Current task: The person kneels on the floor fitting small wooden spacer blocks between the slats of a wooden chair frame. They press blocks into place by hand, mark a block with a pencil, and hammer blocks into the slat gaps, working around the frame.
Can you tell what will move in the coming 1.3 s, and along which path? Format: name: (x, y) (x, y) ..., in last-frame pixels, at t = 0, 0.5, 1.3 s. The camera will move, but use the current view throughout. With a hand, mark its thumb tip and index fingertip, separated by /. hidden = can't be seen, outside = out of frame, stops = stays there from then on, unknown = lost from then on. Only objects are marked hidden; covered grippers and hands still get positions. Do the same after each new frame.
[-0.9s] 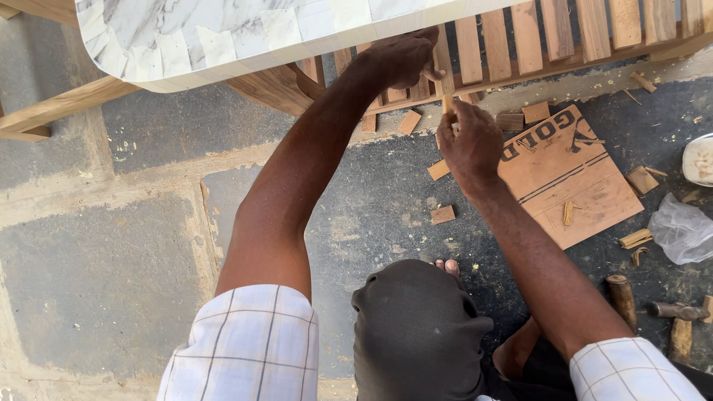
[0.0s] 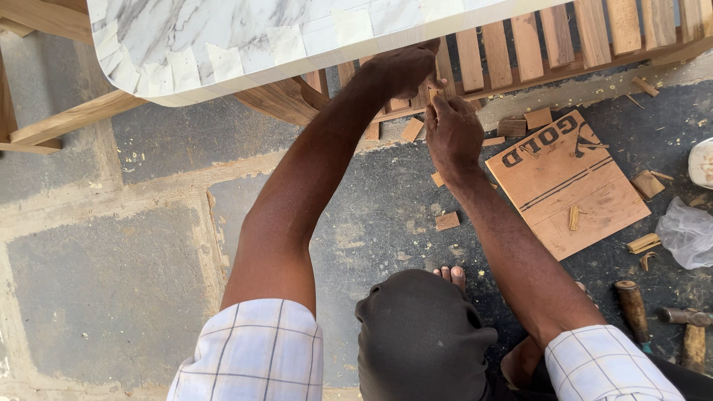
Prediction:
small light wooden spacer block: (433, 96) (433, 96) (413, 111)
right hand: (427, 109)/(435, 103) (427, 112)/(438, 104) (409, 126)/(416, 117)

